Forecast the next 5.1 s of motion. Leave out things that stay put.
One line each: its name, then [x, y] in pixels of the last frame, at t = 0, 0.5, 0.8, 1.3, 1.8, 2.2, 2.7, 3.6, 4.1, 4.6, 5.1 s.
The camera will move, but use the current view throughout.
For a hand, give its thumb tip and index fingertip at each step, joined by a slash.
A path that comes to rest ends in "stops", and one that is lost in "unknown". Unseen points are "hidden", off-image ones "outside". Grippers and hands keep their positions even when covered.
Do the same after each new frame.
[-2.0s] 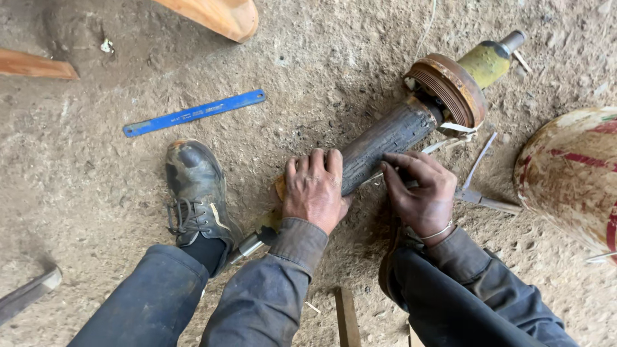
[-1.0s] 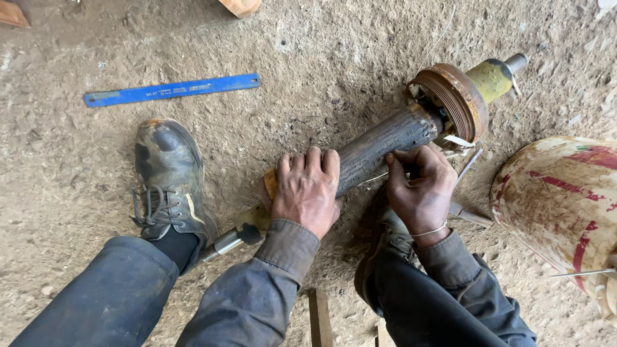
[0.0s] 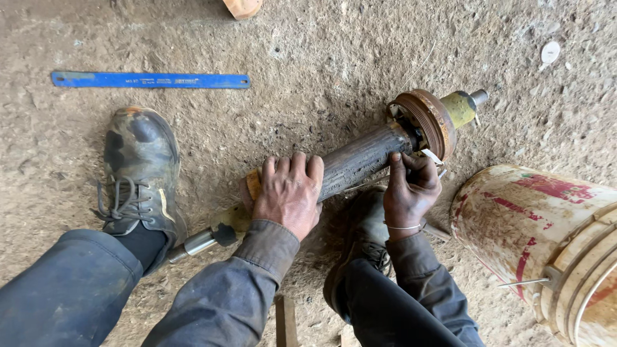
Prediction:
right hand: [398, 144]/[405, 160] [421, 168]/[427, 159] [407, 173]/[410, 159] [417, 181]/[407, 193] [420, 178]/[400, 200] [397, 169]/[398, 169] [395, 159]/[401, 152] [384, 186]/[405, 146] [394, 179]/[420, 139] [400, 178]/[429, 135] [424, 233]/[432, 212]

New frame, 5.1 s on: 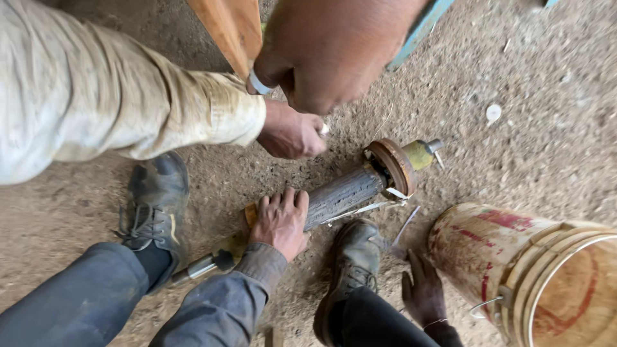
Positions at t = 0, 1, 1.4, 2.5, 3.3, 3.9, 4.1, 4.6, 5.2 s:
metal rotor shaft with rusty end rings: [330, 199] [330, 200] [326, 202] [326, 206] [326, 206] [330, 206] [335, 204] [347, 198] [363, 191]
flat metal knife: [398, 254] [341, 219] [342, 210] [346, 207] [351, 203] [363, 198] hidden hidden hidden
left hand: [303, 236]/[298, 196] [333, 200]/[320, 183] [337, 197]/[324, 180] [341, 194]/[320, 194] [346, 191]/[318, 193] [411, 171]/[399, 162] [482, 194]/[467, 194] [431, 186]/[421, 174] [329, 115]/[304, 91]
right hand: [403, 266]/[410, 246] [339, 230]/[342, 242] [339, 221]/[345, 237] [344, 220]/[348, 233] [349, 217]/[352, 224] [353, 207]/[356, 215] [358, 201]/[359, 200] [365, 191]/[365, 192] [372, 190]/[371, 196]

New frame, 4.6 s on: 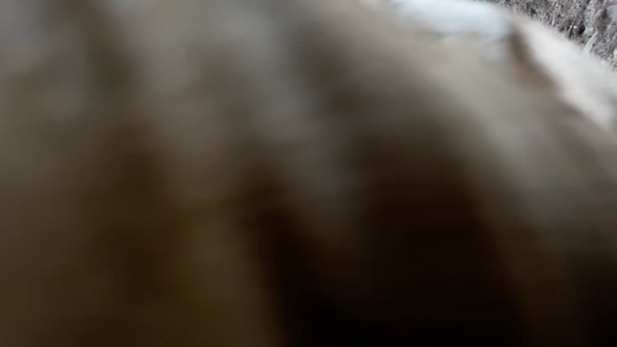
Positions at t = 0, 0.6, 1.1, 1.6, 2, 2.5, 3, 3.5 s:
metal rotor shaft with rusty end rings: [335, 157] [349, 146] [346, 145] [344, 145] [360, 149] [344, 150] stops
flat metal knife: hidden hidden hidden [393, 127] [401, 126] [452, 195] [544, 270] outside
left hand: [453, 112]/[435, 94] [247, 53]/[200, 24] [434, 165]/[416, 108] [422, 99]/[360, 79] [426, 107]/[361, 97] [243, 220]/[235, 213] outside outside
right hand: [365, 133]/[369, 131] [376, 128]/[379, 133] [387, 129]/[395, 140] [394, 128]/[402, 138] [402, 134]/[413, 148] [480, 205]/[465, 214] outside outside

